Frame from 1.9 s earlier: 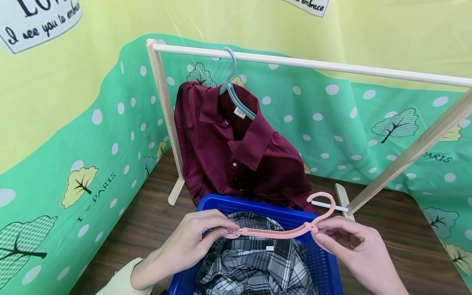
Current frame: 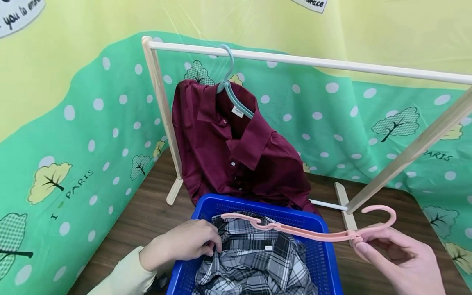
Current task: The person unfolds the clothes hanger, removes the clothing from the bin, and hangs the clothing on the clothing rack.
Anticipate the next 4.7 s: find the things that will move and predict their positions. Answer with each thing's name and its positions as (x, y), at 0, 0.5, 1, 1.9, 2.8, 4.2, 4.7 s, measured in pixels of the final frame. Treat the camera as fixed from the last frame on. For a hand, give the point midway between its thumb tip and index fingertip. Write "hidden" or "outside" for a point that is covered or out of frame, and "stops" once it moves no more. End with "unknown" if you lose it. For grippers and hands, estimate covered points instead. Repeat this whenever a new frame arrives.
pink plastic hanger: (351, 235) (351, 235) (351, 235) (351, 234) (341, 239) (298, 231) (297, 228)
left hand: (223, 256) (221, 260) (220, 264) (225, 245) (227, 230) (273, 249) (299, 251)
right hand: (364, 239) (363, 239) (364, 239) (365, 238) (356, 243) (310, 236) (307, 231)

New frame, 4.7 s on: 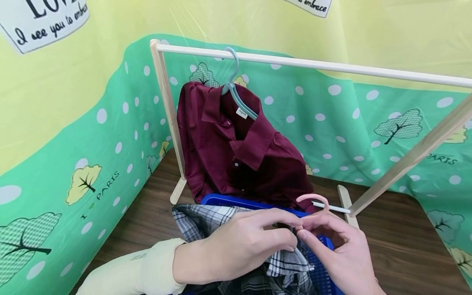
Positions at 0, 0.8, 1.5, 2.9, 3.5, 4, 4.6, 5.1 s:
pink plastic hanger: (299, 227) (298, 224) (293, 221) (275, 218) (257, 197) (254, 194) (254, 196) (255, 198)
black and gray plaid shirt: (254, 266) (256, 261) (255, 262) (252, 260) (246, 251) stops
left hand: (300, 248) (282, 225) (286, 227) (272, 217) (256, 200) (252, 197) (252, 200) (254, 201)
right hand: (309, 230) (308, 228) (300, 233) (322, 228) (371, 225) (336, 242) (304, 249) (296, 258)

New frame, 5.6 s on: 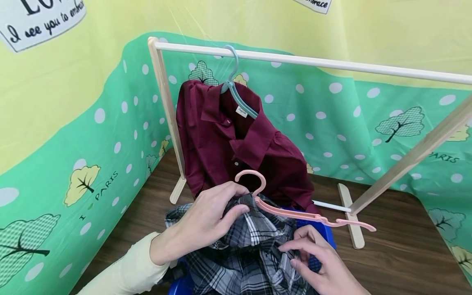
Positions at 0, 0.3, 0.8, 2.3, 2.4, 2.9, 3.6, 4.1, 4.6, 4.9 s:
pink plastic hanger: (257, 199) (256, 199) (251, 198) (245, 200) (245, 200) (243, 198) (243, 197) (244, 201) (245, 199) (247, 197)
black and gray plaid shirt: (248, 253) (248, 253) (251, 253) (263, 252) (263, 252) (263, 252) (262, 252) (263, 254) (262, 253) (259, 252)
left hand: (256, 203) (254, 202) (250, 200) (244, 201) (244, 201) (245, 200) (244, 199) (245, 201) (246, 199) (247, 197)
right hand: (294, 257) (304, 263) (330, 264) (382, 246) (382, 245) (382, 245) (381, 244) (385, 248) (380, 248) (377, 251)

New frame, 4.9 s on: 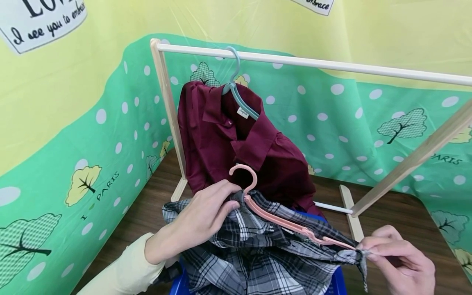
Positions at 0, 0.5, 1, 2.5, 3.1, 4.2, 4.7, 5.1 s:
pink plastic hanger: (248, 198) (248, 196) (255, 197) (261, 209) (260, 207) (265, 207) (266, 204) (262, 198)
left hand: (248, 198) (250, 197) (254, 199) (261, 207) (260, 207) (260, 209) (254, 208) (251, 204)
right hand: (380, 253) (369, 256) (356, 251) (329, 226) (320, 231) (309, 232) (320, 227) (330, 237)

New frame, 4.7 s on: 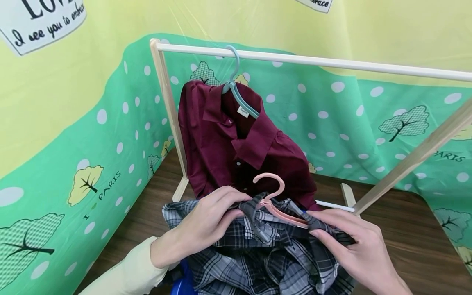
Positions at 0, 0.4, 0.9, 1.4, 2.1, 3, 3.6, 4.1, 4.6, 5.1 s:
pink plastic hanger: (266, 202) (263, 196) (269, 206) (267, 197) (268, 197) (278, 208) (284, 204) (282, 204) (278, 199) (276, 198)
left hand: (254, 207) (251, 203) (255, 208) (249, 204) (243, 199) (246, 204) (237, 202) (249, 218) (250, 209) (248, 208)
right hand: (320, 225) (329, 235) (321, 227) (329, 220) (322, 220) (317, 225) (325, 223) (324, 223) (333, 215) (336, 218)

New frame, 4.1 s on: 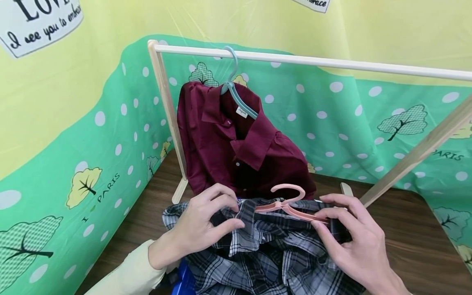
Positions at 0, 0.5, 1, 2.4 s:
left hand: (248, 218) (249, 210) (247, 209) (250, 211)
right hand: (323, 223) (332, 215) (336, 218) (329, 232)

